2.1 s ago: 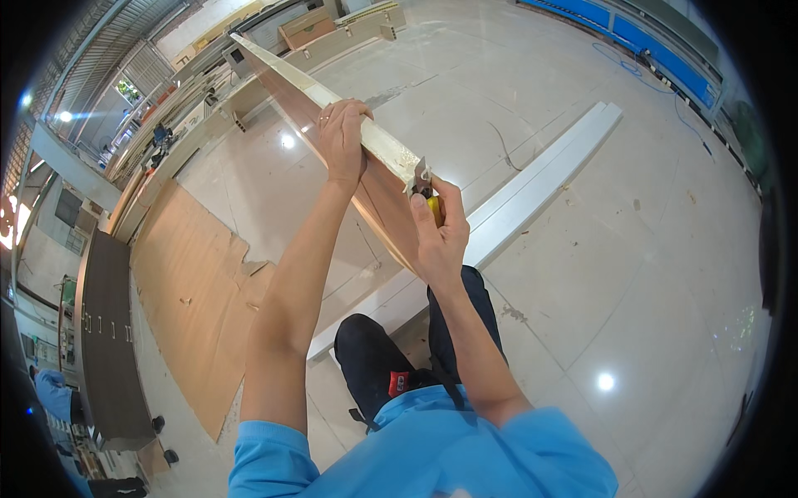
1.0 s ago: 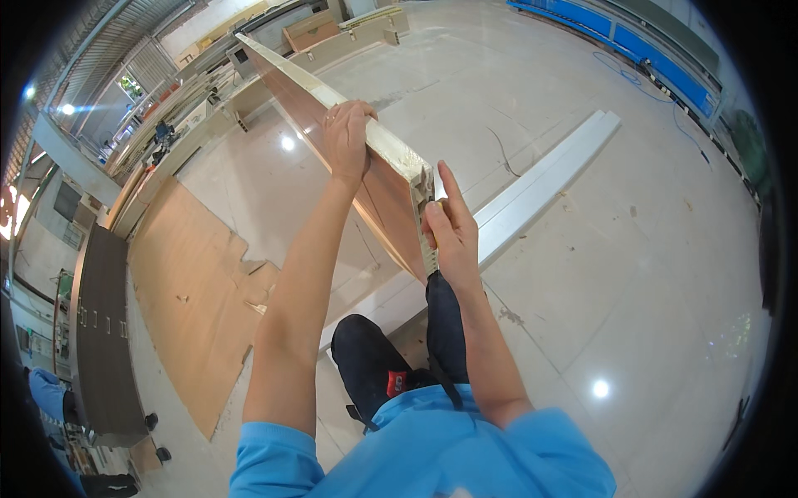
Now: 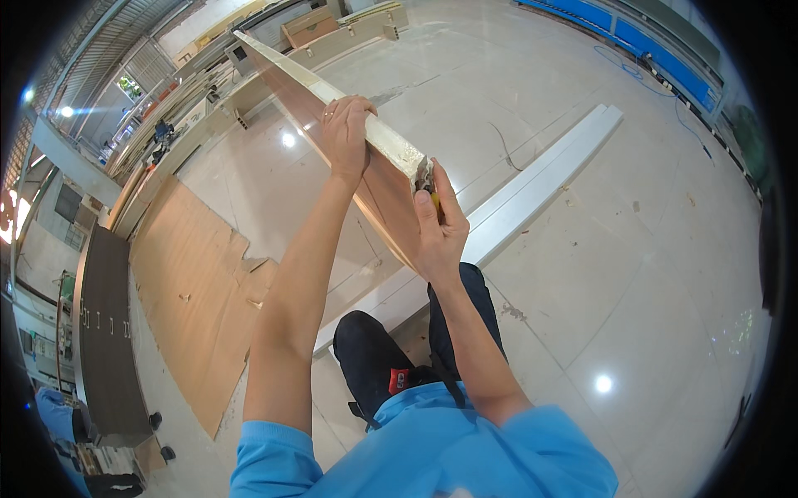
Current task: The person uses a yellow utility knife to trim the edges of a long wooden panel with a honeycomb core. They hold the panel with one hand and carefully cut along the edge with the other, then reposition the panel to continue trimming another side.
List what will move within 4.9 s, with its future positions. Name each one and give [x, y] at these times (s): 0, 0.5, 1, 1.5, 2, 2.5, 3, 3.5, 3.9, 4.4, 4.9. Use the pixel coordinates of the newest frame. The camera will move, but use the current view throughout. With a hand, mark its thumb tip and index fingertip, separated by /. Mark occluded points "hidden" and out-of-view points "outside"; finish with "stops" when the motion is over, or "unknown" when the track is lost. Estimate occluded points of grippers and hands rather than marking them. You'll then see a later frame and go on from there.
yellow utility knife: [434, 202] [434, 204] [462, 223] [432, 200] [434, 199] [437, 200] [437, 200] [438, 200] [439, 203] [438, 202] [432, 202]
right hand: [421, 192]/[436, 162] [422, 195]/[437, 162] [494, 191]/[477, 163] [423, 197]/[431, 164] stops

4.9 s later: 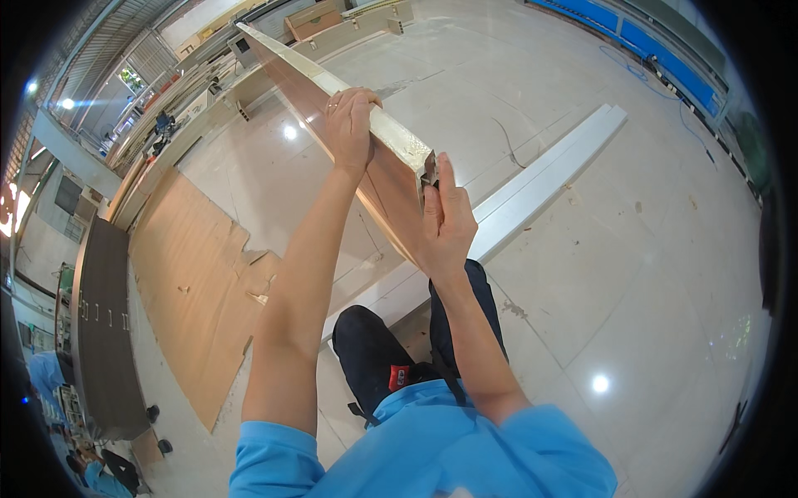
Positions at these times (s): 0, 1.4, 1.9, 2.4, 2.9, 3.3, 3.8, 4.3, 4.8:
long brown wooden panel: [329, 124] [345, 106] [346, 112] [349, 112] [349, 117] [348, 115] [381, 128] [376, 142] [372, 148]
yellow utility knife: [438, 195] [420, 204] [461, 216] [455, 227] [439, 250] [426, 238] [393, 242] [379, 266] [365, 260]
left hand: [365, 101]/[372, 106] [353, 100]/[366, 110] [346, 104]/[360, 114] [346, 101]/[360, 113] [355, 103]/[365, 109] [384, 81]/[365, 104] [388, 115]/[362, 144] [371, 123]/[351, 150] [375, 123]/[357, 153]
right hand: [428, 189]/[441, 157] [401, 193]/[413, 184] [465, 180]/[463, 175] [455, 198]/[447, 190] [458, 228]/[426, 233] [435, 223]/[408, 234] [398, 238]/[371, 252] [407, 255]/[371, 246] [363, 248]/[357, 252]

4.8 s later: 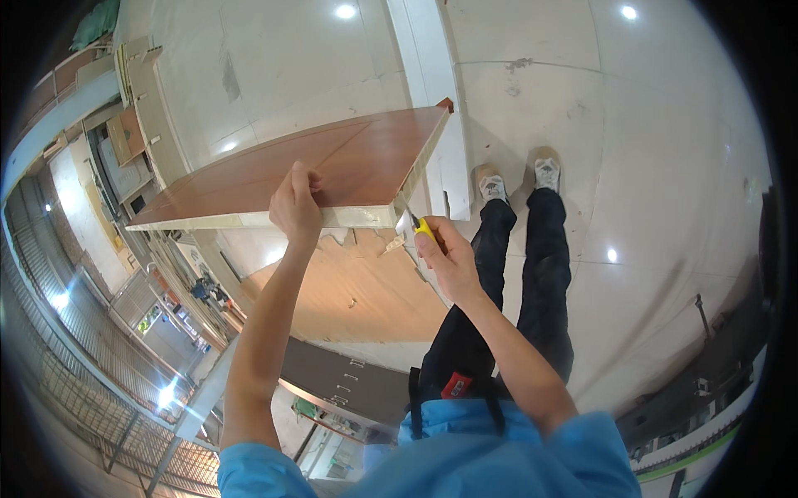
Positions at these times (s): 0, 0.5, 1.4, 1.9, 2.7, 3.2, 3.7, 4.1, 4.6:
long brown wooden panel: [318, 168] [325, 168] [330, 170] stops
yellow utility knife: [425, 233] [410, 239] [409, 236] [423, 215] [407, 233] [404, 226] [424, 203] [421, 216] [419, 220]
left hand: [294, 163]/[317, 181] [293, 163]/[313, 183] [289, 165]/[312, 183] [287, 164]/[310, 185] [286, 167]/[309, 186] [286, 168]/[308, 186] [279, 171]/[301, 189] stops
right hand: [417, 237]/[414, 230] [398, 245]/[403, 233] [393, 239]/[398, 229] [412, 211]/[410, 217] [395, 237]/[398, 228] [391, 228]/[394, 220] [417, 198]/[413, 199] [421, 193]/[411, 209] [414, 190]/[408, 216]

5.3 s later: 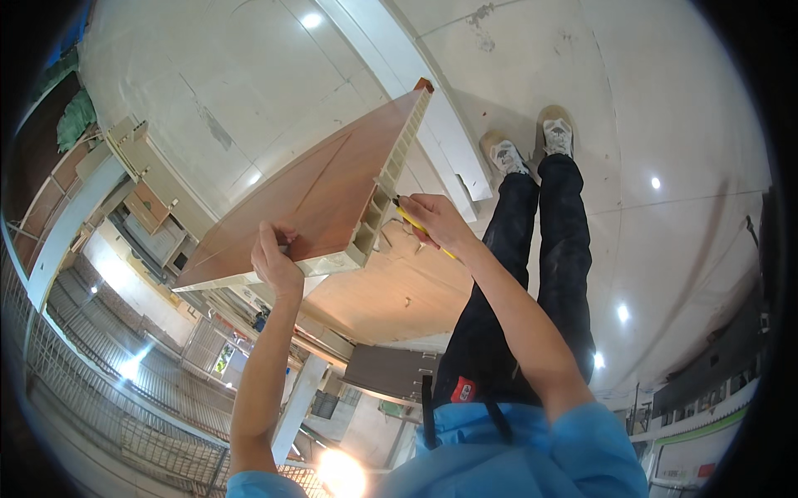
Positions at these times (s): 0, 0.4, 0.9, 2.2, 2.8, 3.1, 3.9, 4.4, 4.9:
yellow utility knife: [416, 224] [415, 231] [409, 221] [407, 221] [406, 217] [387, 244] [406, 224] [390, 245] [402, 219]
right hand: [399, 198]/[409, 224] [400, 210]/[406, 236] [397, 197]/[403, 224] [394, 195]/[402, 225] [397, 225]/[398, 227] [386, 253]/[389, 239] [402, 227]/[404, 226] [384, 251]/[388, 246] [395, 227]/[397, 228]

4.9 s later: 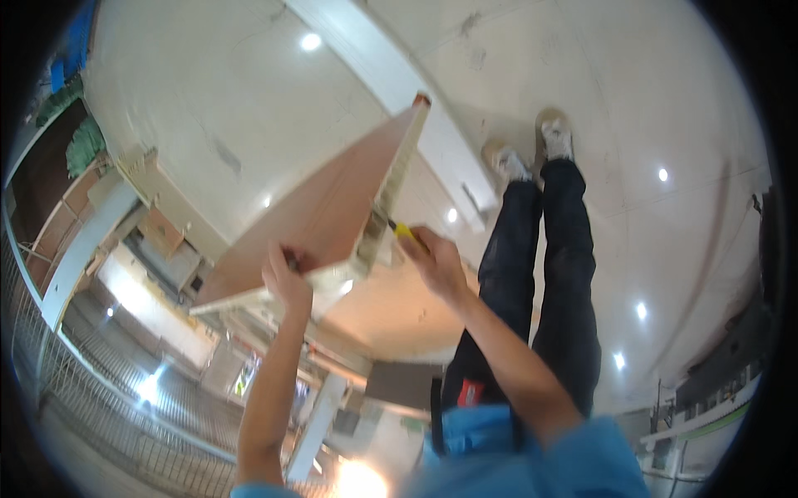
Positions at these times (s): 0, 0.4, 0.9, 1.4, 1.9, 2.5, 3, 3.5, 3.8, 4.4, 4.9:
yellow utility knife: [405, 233] [399, 261] [396, 256] [394, 249] [409, 225] [404, 231] [397, 239] [401, 237] [400, 236] [408, 207] [400, 229]
right hand: [398, 241]/[401, 241] [395, 261]/[400, 258] [390, 264]/[395, 261] [385, 250]/[392, 249] [402, 231]/[406, 238] [400, 231]/[407, 235] [391, 247]/[396, 247] [397, 237]/[400, 240] [393, 243]/[399, 243] [400, 208]/[406, 215] [397, 229]/[403, 229]

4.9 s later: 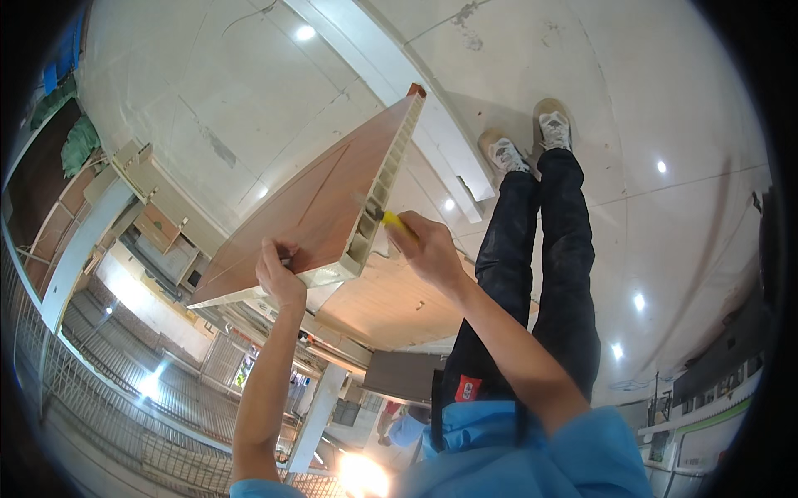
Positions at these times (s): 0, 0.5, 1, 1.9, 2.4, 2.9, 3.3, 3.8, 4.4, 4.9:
long brown wooden panel: [314, 208] [314, 205] [315, 208] [312, 209] [303, 213] [306, 213] [304, 211] [303, 212] [294, 215] [295, 217]
yellow utility knife: [394, 223] [395, 224] [397, 214] [402, 224] [397, 223] [388, 197] [406, 218] [402, 215] [392, 192] [455, 209]
left hand: [263, 240]/[292, 248] [263, 241]/[291, 250] [263, 243]/[290, 251] [268, 236]/[296, 244] [271, 233]/[301, 241] stops
right hand: [391, 223]/[397, 223] [389, 232]/[393, 231] [392, 219]/[398, 223] [370, 216]/[384, 233] [369, 211]/[379, 217] [363, 207]/[373, 218] [379, 212]/[384, 217] [373, 210]/[382, 212] [373, 206]/[381, 217] [415, 204]/[415, 208]

